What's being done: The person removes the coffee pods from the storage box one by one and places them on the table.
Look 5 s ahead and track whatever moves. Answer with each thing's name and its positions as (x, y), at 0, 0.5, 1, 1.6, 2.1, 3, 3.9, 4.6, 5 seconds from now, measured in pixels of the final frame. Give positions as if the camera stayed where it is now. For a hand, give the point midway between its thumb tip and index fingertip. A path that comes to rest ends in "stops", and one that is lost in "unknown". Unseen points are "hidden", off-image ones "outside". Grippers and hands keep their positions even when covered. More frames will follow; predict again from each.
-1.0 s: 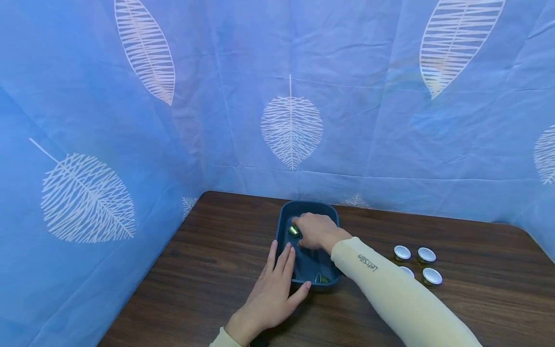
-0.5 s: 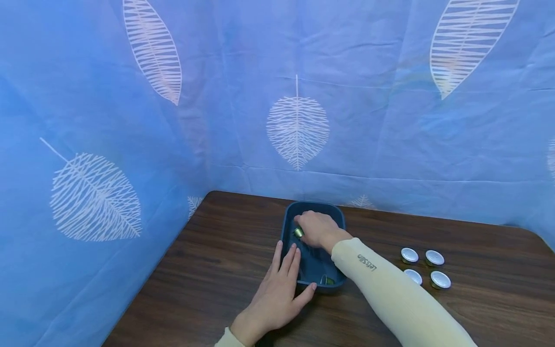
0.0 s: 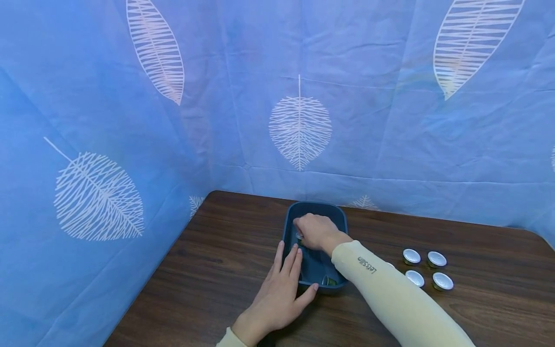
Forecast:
coffee pod with silver lid: (299, 236) (301, 236) (306, 233) (348, 226) (380, 231) (391, 248) stops
right hand: (307, 238) (308, 239) (315, 237) (352, 231) (380, 237) (395, 253) (390, 248) (356, 249) (343, 260)

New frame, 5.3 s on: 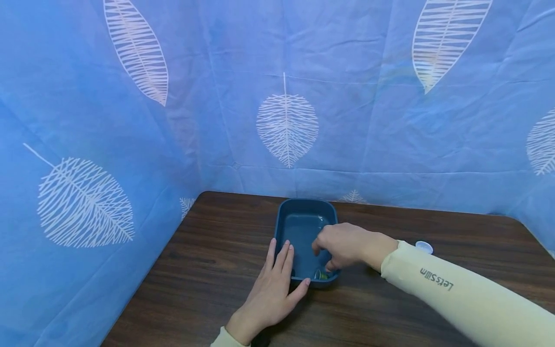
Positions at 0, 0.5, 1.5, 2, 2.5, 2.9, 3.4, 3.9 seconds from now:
coffee pod with silver lid: (321, 275) (321, 275) (318, 276) (317, 262) (316, 247) (324, 227) (361, 210) hidden
right hand: (327, 266) (321, 274) (327, 276) (328, 276) (325, 251) (336, 235) (368, 218) unknown

